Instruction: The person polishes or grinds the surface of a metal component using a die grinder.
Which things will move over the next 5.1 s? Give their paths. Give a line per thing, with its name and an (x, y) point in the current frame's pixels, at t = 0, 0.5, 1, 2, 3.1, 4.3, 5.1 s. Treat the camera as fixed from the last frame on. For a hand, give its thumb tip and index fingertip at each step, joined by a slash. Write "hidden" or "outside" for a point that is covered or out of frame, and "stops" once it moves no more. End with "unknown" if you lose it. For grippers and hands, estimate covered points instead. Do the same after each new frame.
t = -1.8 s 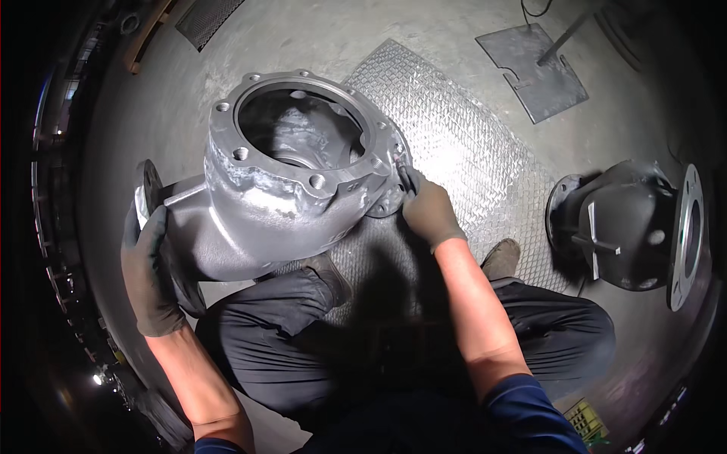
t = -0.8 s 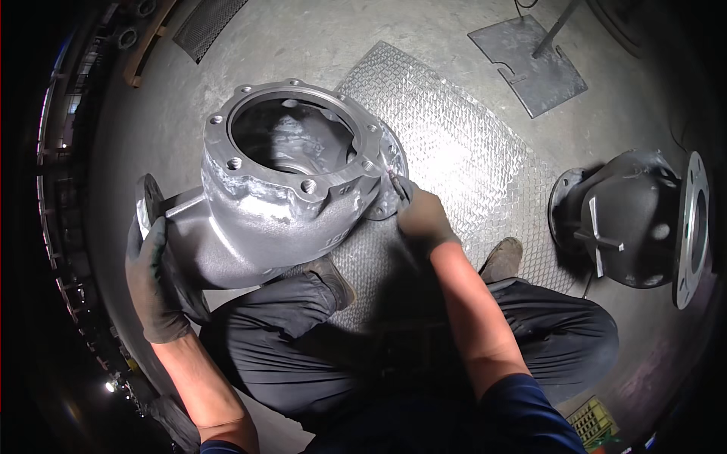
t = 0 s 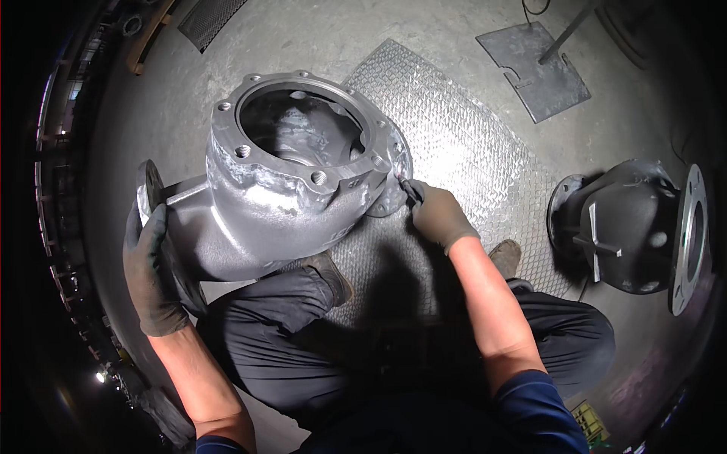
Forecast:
die grinder with pink tip: (410, 191) (411, 190) (428, 186) (390, 217) (374, 205) (368, 197) (356, 209)
right hand: (422, 199)/(409, 188) (420, 199)/(411, 180) (438, 198)/(425, 187) (401, 241)/(394, 217) (388, 221)/(379, 195) (397, 207)/(373, 182) (380, 216)/(364, 195)

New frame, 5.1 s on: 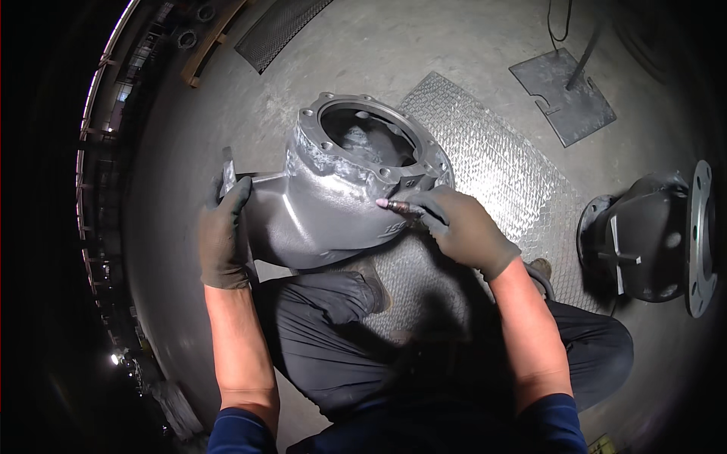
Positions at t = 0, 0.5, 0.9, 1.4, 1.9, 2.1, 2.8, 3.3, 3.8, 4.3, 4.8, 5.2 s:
die grinder with pink tip: (406, 208) (449, 207) (428, 215) (428, 215) (427, 219) (420, 219) (414, 228) (402, 233) (406, 229) (404, 231) (408, 228) (421, 219)
left hand: (244, 179)/(242, 171) (253, 199)/(236, 171) stops
right hand: (425, 215)/(413, 197) (449, 228)/(448, 208) (433, 233)/(435, 213) (430, 233)/(432, 215) (426, 239)/(428, 221) (424, 238)/(425, 219) (410, 246)/(412, 231) (394, 247)/(396, 232) (392, 246)/(394, 233) (389, 244)/(394, 238) (401, 245)/(407, 232) (413, 234)/(419, 230)

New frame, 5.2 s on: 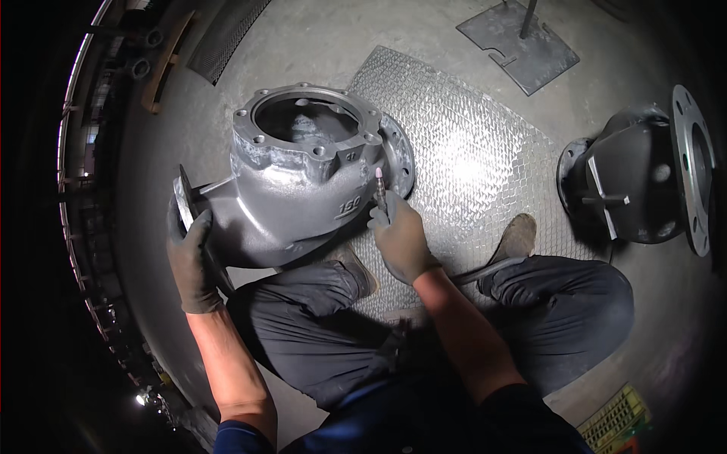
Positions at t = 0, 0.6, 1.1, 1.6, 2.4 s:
gray metal valve body casting: (291, 182) (289, 184) (265, 196) (257, 200) (266, 189)
die grinder with pink tip: (382, 195) (373, 206) (429, 172) (437, 167) (393, 171)
left hand: (205, 214)/(185, 187) (204, 215)/(182, 190) (250, 268)/(204, 228) (242, 250)/(199, 211) (239, 261)/(212, 215)
right hand: (376, 212)/(382, 207) (368, 221)/(370, 215) (422, 184)/(420, 171) (431, 183)/(433, 161) (370, 190)/(376, 170)

